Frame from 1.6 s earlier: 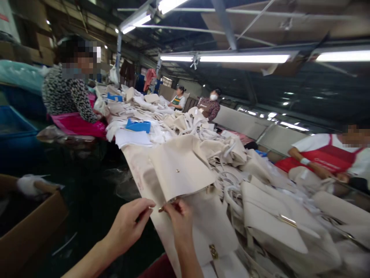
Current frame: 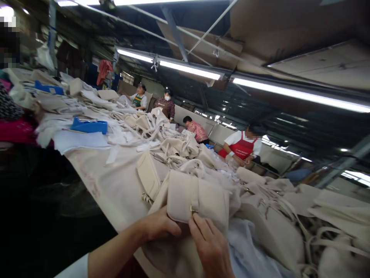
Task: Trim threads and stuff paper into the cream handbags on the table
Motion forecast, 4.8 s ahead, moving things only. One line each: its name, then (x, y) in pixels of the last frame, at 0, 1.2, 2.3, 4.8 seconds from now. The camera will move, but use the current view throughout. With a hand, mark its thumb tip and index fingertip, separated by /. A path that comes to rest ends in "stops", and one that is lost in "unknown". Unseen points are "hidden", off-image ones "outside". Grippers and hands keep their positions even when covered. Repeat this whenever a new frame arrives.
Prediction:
cream handbag with gold clasp: (191, 216) (194, 216) (193, 217) (202, 232)
left hand: (188, 235)/(195, 221) (207, 223)/(198, 233) (208, 225)/(211, 238) (222, 167)/(210, 170)
right hand: (196, 228)/(185, 220) (208, 227)/(201, 217) (218, 230)/(207, 218) (211, 211)/(223, 201)

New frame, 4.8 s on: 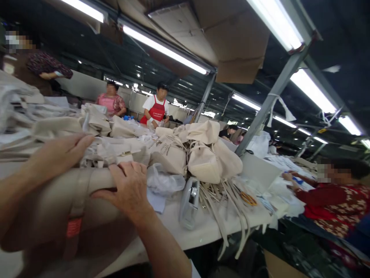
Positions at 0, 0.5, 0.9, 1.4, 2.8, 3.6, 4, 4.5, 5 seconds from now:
cream handbag with gold clasp: (72, 220) (93, 206) (95, 205) (83, 215) (81, 211) stops
small cream strap tag: hidden hidden hidden (108, 212) (95, 182) (92, 183) (95, 181) (91, 183) (87, 188)
left hand: (97, 137)/(93, 146) (100, 140)/(99, 148) (93, 140)/(90, 155) (87, 146)/(84, 162) (87, 186)/(85, 195) (91, 194)/(86, 192) (88, 197)/(86, 195) (89, 194)/(84, 193) (84, 188)/(79, 184)
right hand: (90, 190)/(108, 170) (203, 216)/(203, 212) unknown

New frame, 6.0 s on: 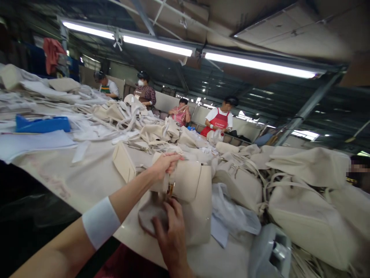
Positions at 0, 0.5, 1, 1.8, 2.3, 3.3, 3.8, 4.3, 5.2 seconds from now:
cream handbag with gold clasp: (176, 199) (177, 189) (183, 188) (183, 192) (178, 192) (169, 193) (157, 190) stops
small cream strap tag: (165, 183) (170, 181) (173, 181) (171, 184) (170, 180) (168, 168) (165, 169) (175, 166) (173, 175)
white tissue paper sheet: (219, 231) (219, 231) (219, 231) (211, 218) (209, 221) (124, 214) (150, 182) (139, 170) (127, 172)
left hand: (184, 155)/(182, 160) (185, 161)/(185, 163) (185, 162)/(184, 164) (184, 164)/(183, 166) (184, 163)/(184, 166) (184, 158)/(180, 159) (175, 162)/(170, 158) (174, 166)/(168, 169) (167, 176)/(169, 176)
right hand: (157, 217)/(162, 202) (149, 230)/(149, 216) (208, 208)/(206, 202) (207, 229)/(205, 225) (213, 230)/(215, 239) (184, 192)/(183, 189) (183, 167)/(183, 165) (176, 166)/(178, 165) (178, 168)/(182, 168)

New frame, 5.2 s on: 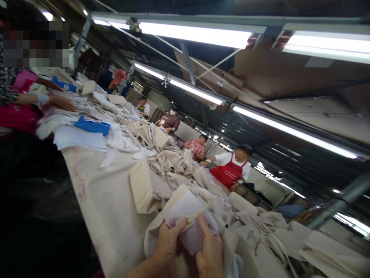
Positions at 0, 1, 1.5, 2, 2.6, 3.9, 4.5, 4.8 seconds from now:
small cream strap tag: (191, 219) (187, 223) hidden hidden hidden (198, 239) hidden hidden
white tissue paper sheet: (191, 219) (191, 233) (192, 233) (196, 238) (205, 236) (213, 247) (195, 236) (193, 234)
left hand: (188, 220)/(186, 219) (184, 224)/(184, 215) (188, 234)/(192, 232) (195, 229)/(192, 234) (200, 236)/(195, 240) (207, 232)/(206, 239) (207, 208)/(208, 215) (201, 224)/(198, 221)

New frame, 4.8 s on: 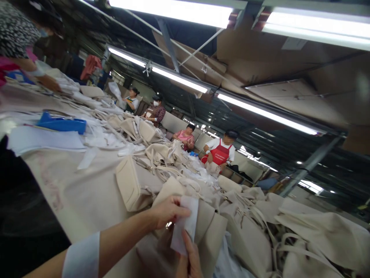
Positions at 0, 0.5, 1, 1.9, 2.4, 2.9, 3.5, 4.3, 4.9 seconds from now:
white tissue paper sheet: (185, 225) (182, 225) (192, 205) (191, 207) (178, 222) (184, 219) (187, 224) (192, 213) (185, 220)
left hand: (192, 214)/(189, 211) (192, 209)/(187, 211) (188, 211)/(192, 213) (189, 214)/(189, 209) (188, 215)/(184, 203) (189, 218)/(180, 217) (182, 228)/(182, 224) (201, 207)/(198, 214) (199, 205)/(192, 207)
right hand: (183, 246)/(180, 237) (192, 202)/(190, 208) (191, 204)/(191, 205) (192, 213)/(189, 211) (189, 211)/(188, 206) (191, 203)/(189, 202) (194, 204)/(191, 206) (197, 207)/(195, 209) outside

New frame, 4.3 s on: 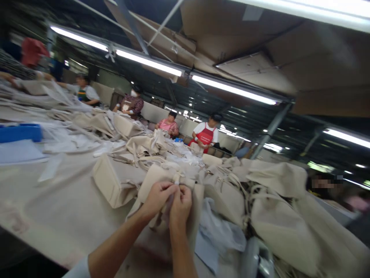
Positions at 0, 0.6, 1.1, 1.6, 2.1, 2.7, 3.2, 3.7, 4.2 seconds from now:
white tissue paper sheet: (173, 192) (167, 200) (166, 201) (168, 195) (169, 190) (161, 206) (159, 205) (157, 212) (165, 204)
piece of clear tape: hidden hidden outside (214, 230) (170, 189) (168, 193) hidden hidden hidden
left hand: (179, 185)/(179, 191) (178, 184)/(174, 187) (177, 185)/(173, 188) (172, 185)/(174, 191) (167, 191)/(169, 182) (167, 190)/(165, 192) (165, 194)/(158, 194) (168, 195)/(164, 195) (157, 208)/(156, 211)
right hand: (177, 185)/(177, 188) (253, 242)/(251, 245) outside unknown

